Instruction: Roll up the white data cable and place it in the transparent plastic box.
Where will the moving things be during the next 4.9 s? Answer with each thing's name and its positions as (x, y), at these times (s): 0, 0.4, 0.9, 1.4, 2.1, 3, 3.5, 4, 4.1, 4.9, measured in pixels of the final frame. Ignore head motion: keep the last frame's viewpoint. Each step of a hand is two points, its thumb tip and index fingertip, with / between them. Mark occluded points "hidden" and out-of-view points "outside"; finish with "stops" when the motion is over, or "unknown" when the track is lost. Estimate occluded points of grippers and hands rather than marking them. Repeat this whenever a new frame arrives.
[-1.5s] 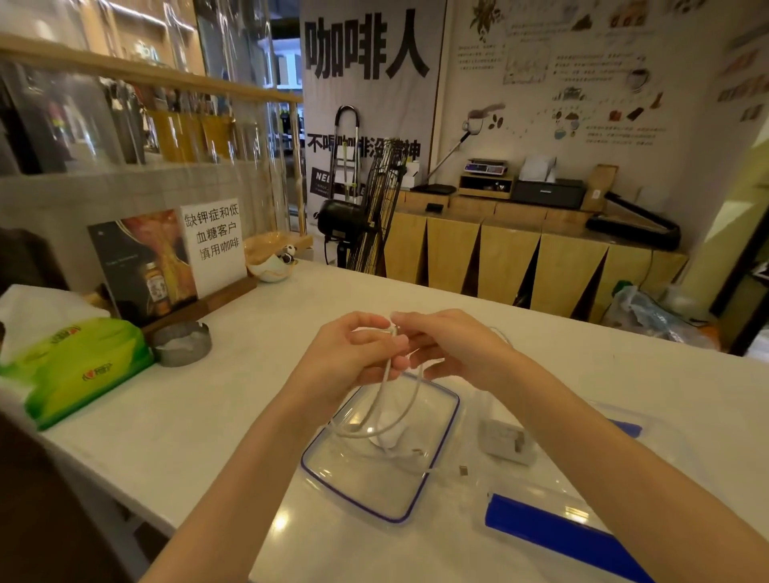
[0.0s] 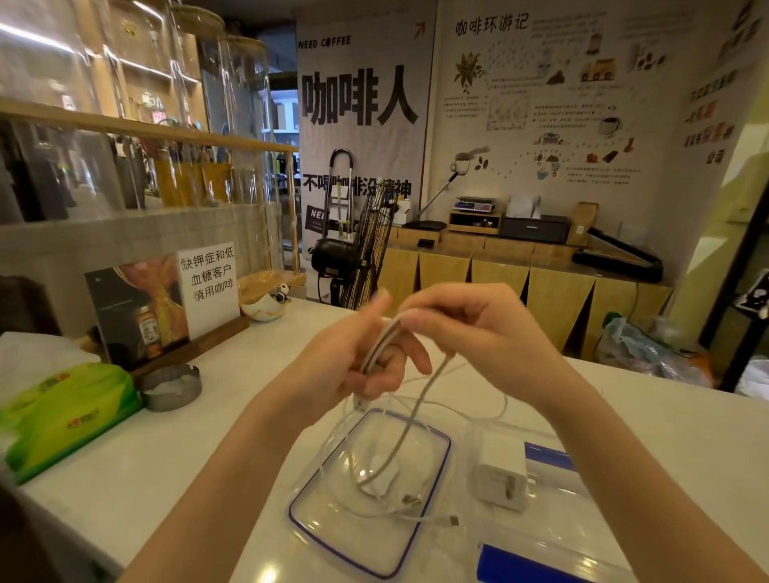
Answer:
white data cable: (394, 349) (385, 357) (381, 396) (395, 358) (379, 349) (445, 406) (461, 357) (415, 364) (416, 373) (443, 353)
left hand: (395, 298)/(430, 370) (389, 280)/(428, 297) (394, 337)/(412, 369) (406, 346)/(417, 402) (366, 264)/(399, 263) (463, 364)/(486, 439) unknown
right hand: (404, 319)/(387, 321) (387, 335)/(361, 340) (385, 406)/(365, 413) (411, 338)/(384, 342) (382, 416)/(355, 382) (476, 371)/(464, 368) (477, 346)/(443, 350) (437, 438)/(402, 425) (450, 434)/(417, 428) (443, 367)/(435, 385)

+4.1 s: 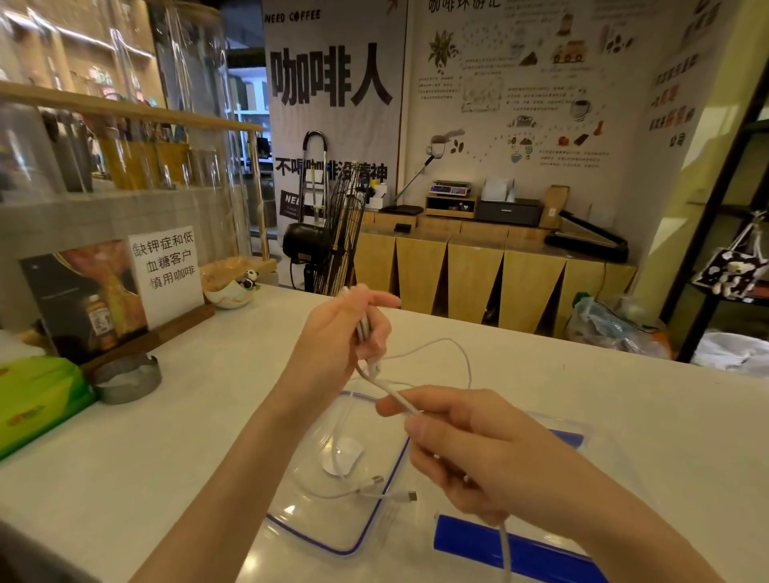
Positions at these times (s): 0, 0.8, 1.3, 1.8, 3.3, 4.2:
white data cable: (367, 351) (398, 329) (411, 357) (444, 345) (485, 323) (491, 299)
left hand: (362, 285)/(401, 307) (375, 265)/(405, 268) (427, 320)/(449, 346) (461, 294)/(440, 372) (493, 312)/(471, 347) (474, 280)/(471, 319)
right hand: (397, 409)/(365, 404) (398, 345)/(387, 362) (407, 374)/(397, 381) (430, 342)/(431, 321) (496, 299)/(476, 311) (491, 290)/(468, 294)

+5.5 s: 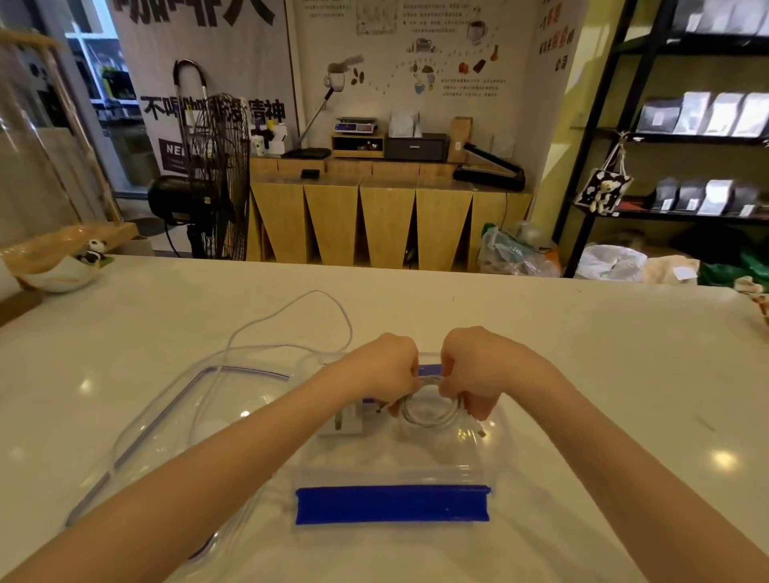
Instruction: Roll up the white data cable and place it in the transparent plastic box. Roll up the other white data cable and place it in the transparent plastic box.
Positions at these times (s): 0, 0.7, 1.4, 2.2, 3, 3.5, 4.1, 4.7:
white data cable: (430, 403) (427, 419) (323, 439) stops
white data cable: (234, 343) (234, 343) (234, 343) (204, 383) (191, 371) (176, 352) (171, 281) (143, 327)
left hand: (421, 378)/(406, 394) (410, 383)/(401, 387) (243, 382)/(255, 375) (139, 394)/(147, 388) (121, 339)/(127, 347) (134, 282)/(186, 288) (117, 218)/(185, 199) (140, 279)/(188, 267)
right hand: (440, 390)/(447, 388) (446, 386)/(441, 378) (235, 377)/(232, 375) (204, 444)/(201, 457) (163, 374)/(164, 372) (130, 323)/(121, 331) (132, 331)/(126, 343) (113, 350)/(110, 363)

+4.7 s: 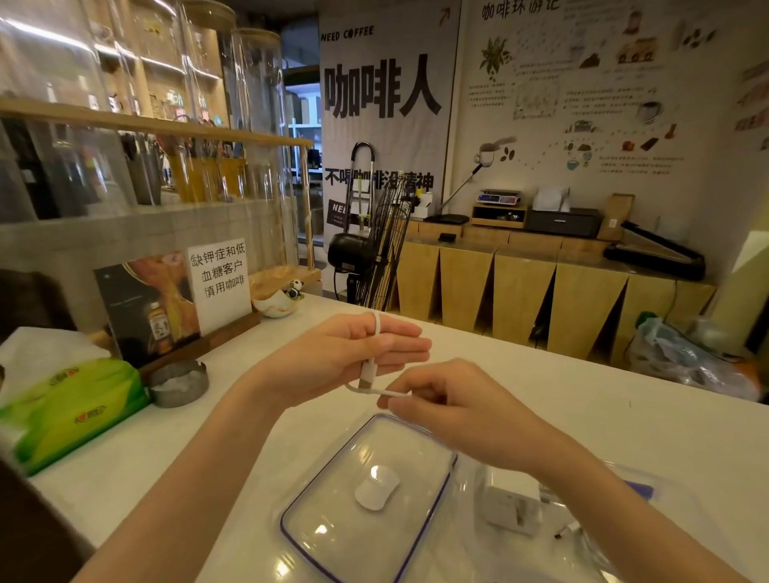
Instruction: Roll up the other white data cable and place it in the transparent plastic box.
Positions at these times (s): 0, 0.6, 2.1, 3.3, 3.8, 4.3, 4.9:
white data cable: (370, 373) (376, 364) (345, 362) (343, 377) (351, 396) (344, 352) (321, 351)
left hand: (397, 340)/(424, 334) (391, 328)/(417, 329) (328, 309)/(350, 315) (359, 347)/(377, 383) (378, 377)/(342, 430) unknown
right hand: (378, 395)/(368, 403) (374, 361)/(364, 369) (340, 323)/(318, 343) (351, 375)/(340, 364) (370, 391)/(337, 371) (347, 378)/(327, 379) (313, 473)/(290, 453)

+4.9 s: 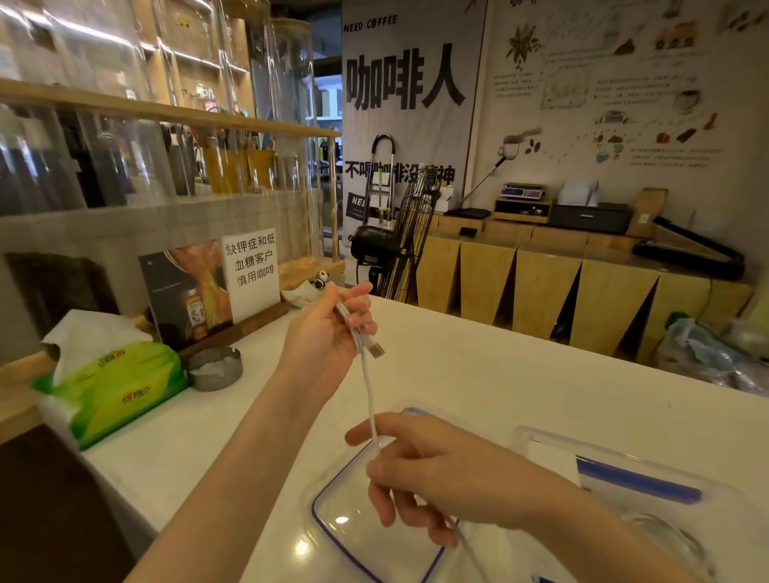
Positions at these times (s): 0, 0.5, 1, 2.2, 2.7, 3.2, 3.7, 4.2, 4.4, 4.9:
white data cable: (359, 340) (389, 398) (407, 372) (385, 413) (370, 366) (399, 393) (422, 424) (478, 395) (501, 374) (539, 357)
left hand: (333, 284)/(371, 287) (420, 363)/(425, 421) unknown
right hand: (362, 458)/(336, 438) (403, 365)/(395, 386) (415, 343)/(394, 334) (432, 364)/(420, 392) (391, 421)/(360, 443) (392, 438)/(398, 444) (421, 393)/(412, 341) (479, 339)/(482, 386) (515, 319)/(512, 375) (575, 314)/(580, 341)

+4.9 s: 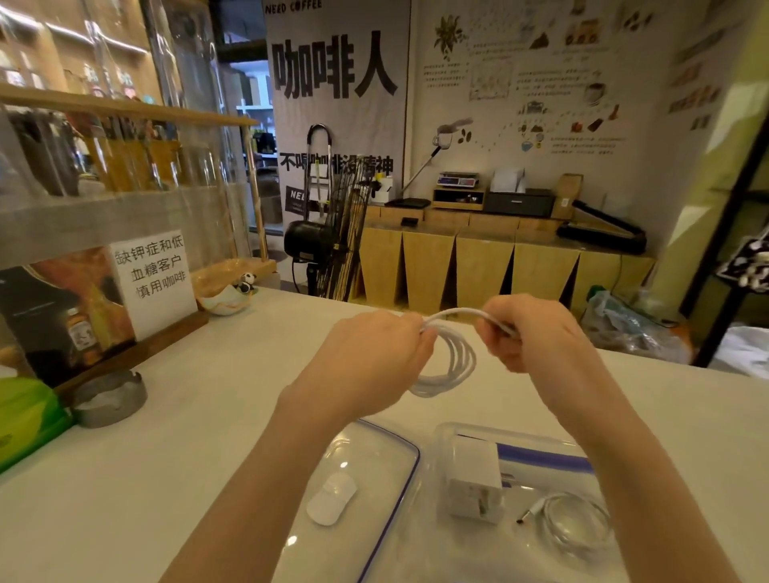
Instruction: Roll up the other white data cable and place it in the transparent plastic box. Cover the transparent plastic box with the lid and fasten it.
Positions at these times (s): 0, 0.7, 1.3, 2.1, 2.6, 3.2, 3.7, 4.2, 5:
white data cable: (442, 357) (441, 342) (472, 317) (485, 360) (533, 533) (531, 544) (520, 547) stops
transparent lid with blue rim: (334, 508) (334, 508) (334, 508) (334, 508) (334, 508) (334, 508) (334, 508) (333, 511) (332, 404)
left hand: (436, 322)/(421, 336) (442, 306)/(430, 340) (459, 288)/(457, 325) (473, 331)/(460, 369) (530, 504)/(509, 494) (520, 518)/(496, 525) (505, 486)/(493, 494) (297, 480)/(284, 451) (292, 362)/(305, 376)
right hand: (480, 307)/(482, 336) (442, 315)/(435, 306) (468, 294)/(484, 261) (517, 347)/(523, 401) (548, 528)/(543, 512) (530, 539)/(534, 541) (541, 467)/(544, 491) (396, 413)/(398, 412) (419, 335)/(410, 334)

